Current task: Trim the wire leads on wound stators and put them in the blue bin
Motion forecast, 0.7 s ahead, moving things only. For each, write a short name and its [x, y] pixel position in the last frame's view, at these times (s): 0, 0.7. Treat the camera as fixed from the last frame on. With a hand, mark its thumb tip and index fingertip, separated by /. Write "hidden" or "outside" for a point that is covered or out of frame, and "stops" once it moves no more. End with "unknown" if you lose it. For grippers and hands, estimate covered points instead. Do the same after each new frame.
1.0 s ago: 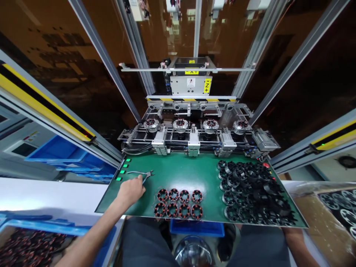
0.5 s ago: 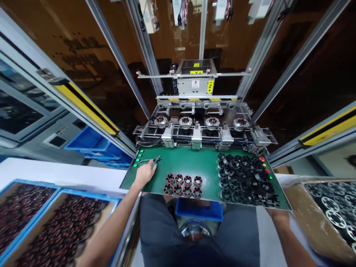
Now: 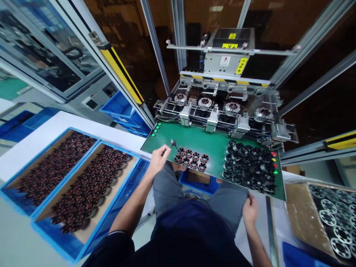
grey-handled wire cutters: [170, 146] [227, 212]
left hand: [170, 148]/[168, 155] [226, 208]/[219, 206]
right hand: [247, 196]/[243, 190] [215, 216]/[210, 187]

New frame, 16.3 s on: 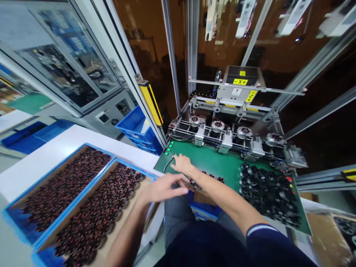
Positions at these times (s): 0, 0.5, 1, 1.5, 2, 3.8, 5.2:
copper-wound stator: [195, 120] [195, 118] [196, 121] [198, 155] [198, 165] stops
copper-wound stator: [217, 125] [217, 124] [212, 141] [206, 158] [206, 168] stops
copper-wound stator: [244, 131] [244, 131] [244, 131] [244, 131] [244, 131] hidden [214, 169]
copper-wound stator: [275, 138] [275, 138] [275, 138] [275, 138] [275, 138] [253, 178] [222, 172]
left hand: [189, 190]/[191, 183] [197, 121]/[194, 117] [200, 120]/[195, 116] [200, 157]/[197, 157] [197, 167]/[199, 166] unknown
right hand: [172, 164]/[176, 156] [218, 129]/[219, 125] unknown

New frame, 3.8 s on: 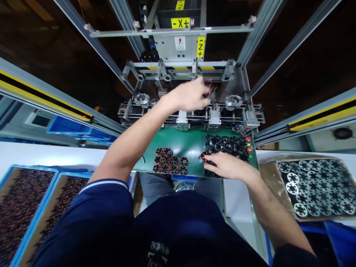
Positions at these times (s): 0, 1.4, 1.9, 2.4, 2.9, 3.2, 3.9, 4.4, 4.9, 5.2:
copper-wound stator: [205, 156] [185, 153] stops
unwound black and silver stator: hidden [219, 146] [190, 141] [142, 114] [126, 129] [121, 160] [120, 182] [120, 151] [134, 112] [136, 113]
unwound black and silver stator: hidden [233, 147] [221, 141] [183, 113] [177, 129] [178, 151] [171, 158] [170, 138] [183, 111] [183, 111]
right hand: [203, 164]/[204, 164] [230, 153]/[230, 147] [219, 147]/[221, 137] [174, 117]/[181, 108] [166, 130]/[169, 121] [162, 169]/[174, 151] [146, 183]/[161, 156] [152, 146]/[159, 135] [170, 116]/[180, 105] [171, 117]/[180, 108]

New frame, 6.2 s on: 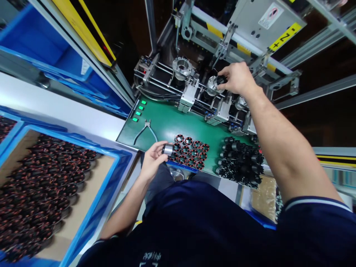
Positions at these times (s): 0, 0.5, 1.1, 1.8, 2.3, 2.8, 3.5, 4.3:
unwound black and silver stator: [168, 150] [170, 140] [171, 135] [183, 61] [183, 59] [184, 65] stops
unwound black and silver stator: hidden hidden hidden hidden hidden hidden [242, 149] [229, 108]
unwound black and silver stator: hidden hidden hidden hidden hidden hidden [253, 155] [269, 124]
left hand: [170, 154]/[167, 142] [159, 138]/[170, 136] [156, 136]/[172, 133] [148, 135]/[150, 132] [148, 135]/[150, 132] [148, 137]/[149, 131] [238, 163]/[238, 160] [238, 117]/[228, 105]
right hand: [217, 88]/[220, 74] [217, 89]/[219, 74] [183, 130]/[177, 100] [176, 68]/[179, 53] [177, 72]/[180, 55] [214, 104]/[214, 78] [247, 164]/[245, 161] [260, 127]/[263, 118]

